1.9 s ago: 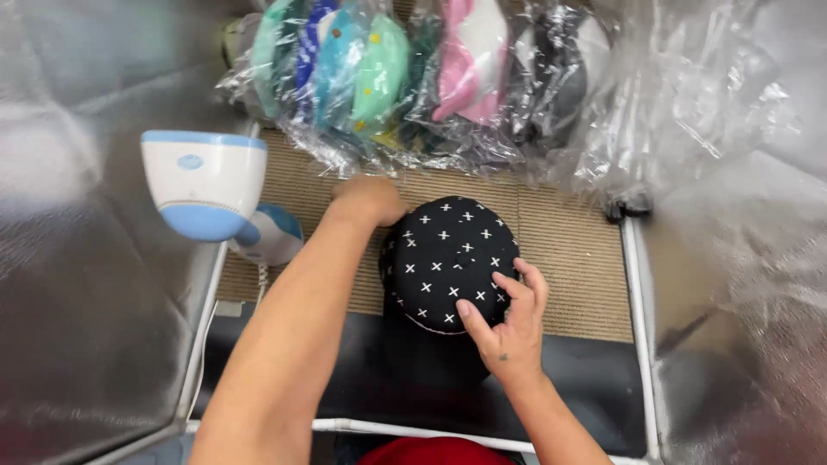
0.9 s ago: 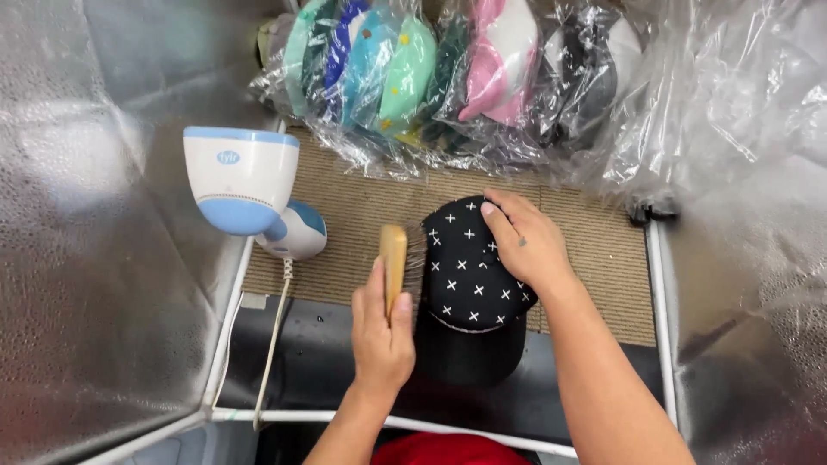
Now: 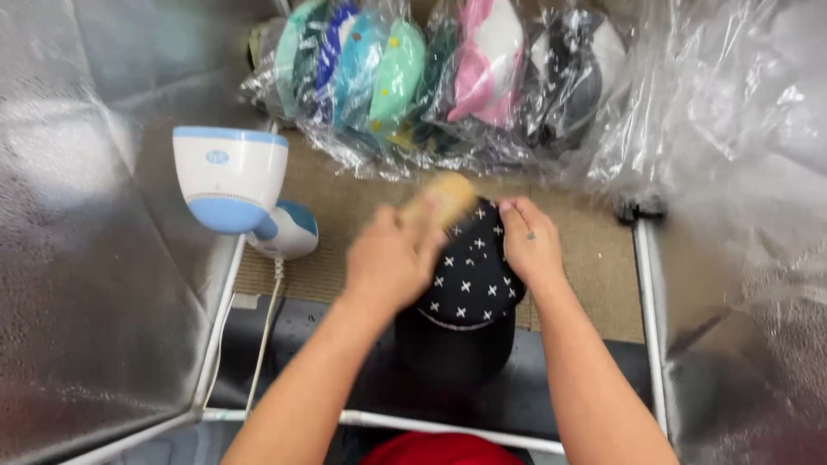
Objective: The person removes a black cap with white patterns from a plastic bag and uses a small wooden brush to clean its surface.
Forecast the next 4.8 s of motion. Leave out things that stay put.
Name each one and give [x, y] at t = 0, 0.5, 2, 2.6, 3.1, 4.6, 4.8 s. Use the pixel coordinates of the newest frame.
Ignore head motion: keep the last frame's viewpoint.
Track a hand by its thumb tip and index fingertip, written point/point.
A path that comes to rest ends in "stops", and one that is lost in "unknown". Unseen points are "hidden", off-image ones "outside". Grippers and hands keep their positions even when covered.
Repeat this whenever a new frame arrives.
small wooden brush: [432, 211] [441, 195] [380, 266] [428, 277] [485, 306] [403, 266] [413, 258]
left hand: [437, 239]/[427, 210] [453, 227]/[439, 202] [392, 291]/[376, 266] [432, 318]/[411, 273] [475, 337]/[465, 295] [399, 286]/[375, 252] [422, 295]/[401, 258]
right hand: [505, 202]/[494, 202] [532, 218]/[527, 223] [487, 296]/[488, 275] [449, 193]/[446, 197] [454, 191]/[457, 207] [456, 192]/[451, 200] [457, 192]/[452, 198]

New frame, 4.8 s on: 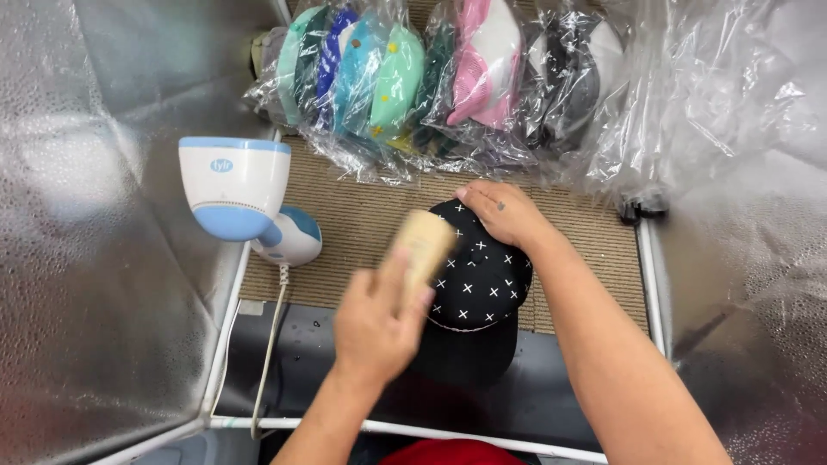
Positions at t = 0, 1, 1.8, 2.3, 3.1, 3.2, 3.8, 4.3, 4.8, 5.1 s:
small wooden brush: [416, 256] [441, 188] [436, 219] [388, 278] [373, 271] [394, 270] [440, 259] [388, 231] [388, 224] [450, 271]
left hand: [425, 292]/[404, 256] [453, 181]/[442, 176] [429, 251]/[413, 226] [408, 311]/[369, 279] [387, 289]/[364, 271] [393, 286]/[366, 254] [430, 288]/[413, 245] [395, 253]/[379, 231] [396, 251]/[374, 222] [452, 297]/[450, 256]
right hand: [459, 191]/[454, 196] [471, 314]/[472, 295] [518, 278]/[513, 267] [448, 207]/[443, 195] [448, 206]/[443, 196] [448, 206]/[443, 196] [469, 192]/[469, 198] [474, 190]/[472, 197] [481, 187]/[479, 190] [461, 291]/[454, 244]

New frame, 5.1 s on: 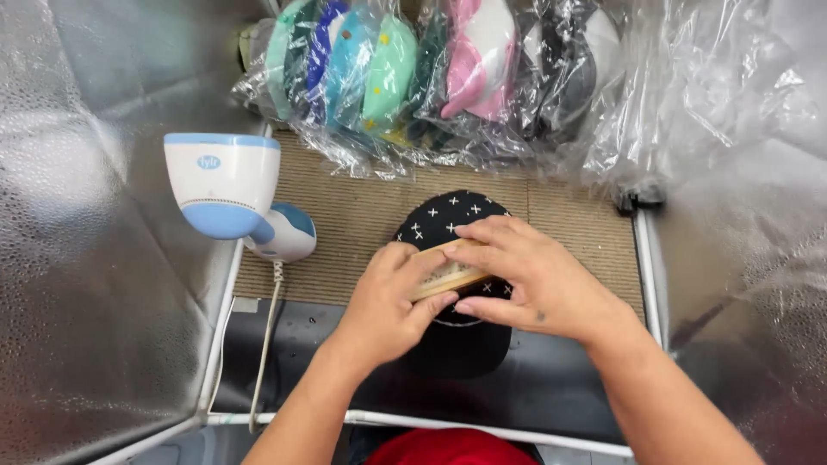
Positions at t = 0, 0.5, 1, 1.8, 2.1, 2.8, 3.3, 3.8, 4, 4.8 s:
small wooden brush: [447, 270] [473, 158] [422, 238] [429, 221] [486, 183] [512, 207] [537, 199] [474, 187] [513, 200] [560, 258]
left hand: [450, 297]/[447, 254] [493, 314]/[489, 284] [498, 312]/[494, 286] [499, 311]/[496, 286] [498, 310]/[496, 287] [501, 308]/[499, 286] [498, 311]/[496, 288] [500, 309]/[497, 286] [498, 315]/[499, 288] [456, 199]/[445, 189]
right hand: [459, 291]/[451, 243] [479, 184]/[482, 171] [437, 238]/[437, 222] [444, 217]/[441, 204] [491, 207]/[494, 189] [524, 218]/[522, 199] [546, 220]/[542, 208] [491, 167]/[488, 173] [517, 187]/[520, 193] [561, 271]/[565, 245]

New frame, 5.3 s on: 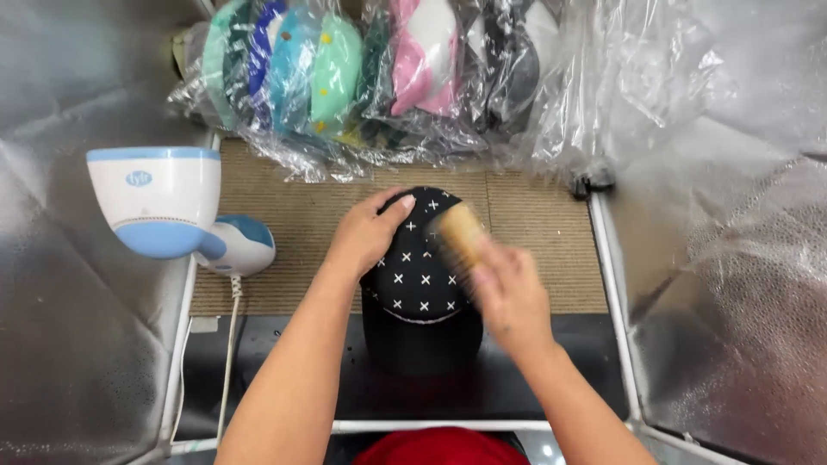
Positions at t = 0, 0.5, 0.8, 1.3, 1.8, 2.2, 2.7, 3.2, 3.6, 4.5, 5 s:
small wooden brush: [467, 244] [489, 254] [437, 234] [502, 245] [501, 260] [424, 362] [461, 360] [487, 353] [434, 366] [445, 347] [523, 301]
left hand: [410, 200]/[399, 191] [410, 197]/[397, 192] [394, 193]/[397, 198] [411, 199]/[404, 185] [414, 202]/[417, 186] stops
right hand: [483, 276]/[482, 243] [493, 283]/[498, 251] [460, 248]/[460, 221] [501, 247]/[495, 240] [490, 309]/[501, 274] [455, 368]/[460, 340] [483, 376]/[484, 336] [484, 381]/[496, 343] [439, 390]/[447, 342] [466, 373]/[463, 340] [531, 323]/[528, 297]

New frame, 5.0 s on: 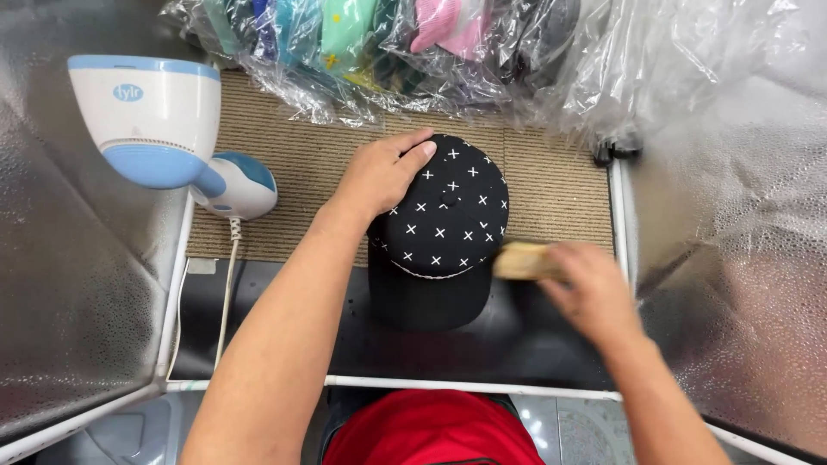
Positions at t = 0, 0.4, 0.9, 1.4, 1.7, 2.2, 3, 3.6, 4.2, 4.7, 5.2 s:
small wooden brush: [532, 262] [473, 278] [524, 259] [461, 295] [544, 230] [497, 201] [497, 199] [541, 188] [505, 162] [490, 139] [509, 174]
left hand: [427, 145]/[429, 133] [427, 143]/[429, 131] [428, 143]/[430, 131] [427, 142]/[430, 130] [428, 143]/[429, 130] [428, 144]/[430, 130] [427, 162]/[418, 146] [440, 234]/[432, 201] stops
right hand: [538, 285]/[538, 258] [505, 287]/[505, 279] [519, 276]/[524, 262] [476, 307]/[481, 295] [513, 264]/[541, 235] [495, 242]/[513, 205] [519, 225]/[529, 190] [542, 191]/[545, 171] [512, 181]/[517, 157] [499, 139]/[502, 137] [504, 153]/[496, 154]

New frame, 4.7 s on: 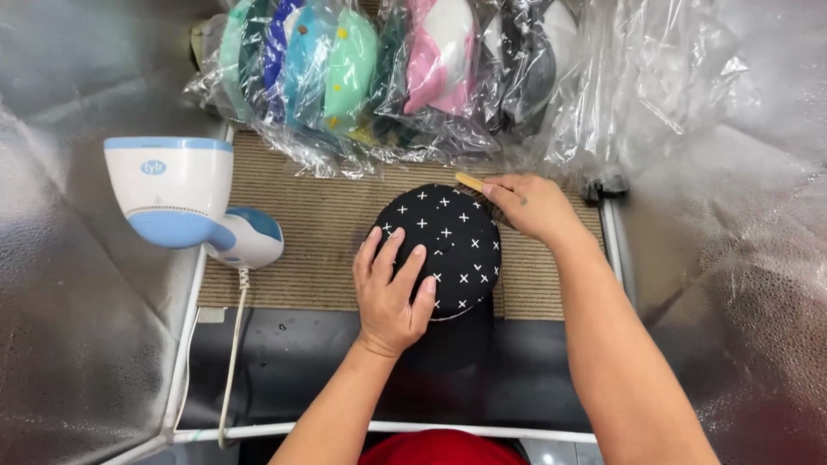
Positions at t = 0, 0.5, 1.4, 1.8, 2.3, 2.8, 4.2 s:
small wooden brush: [481, 189] [500, 220] [515, 277] [514, 261] [458, 230] [479, 212] [360, 247]
left hand: [432, 280]/[425, 250] [430, 280]/[422, 249] [433, 280]/[426, 248] [433, 280]/[425, 248] [450, 258]/[455, 211] [470, 228]/[469, 196] [370, 269]/[359, 254]
right hand: [488, 189]/[492, 185] [493, 201]/[487, 201] [523, 267]/[521, 256] [508, 230]/[509, 225] [457, 261]/[510, 212] [445, 290]/[480, 253] [461, 240]/[488, 253]

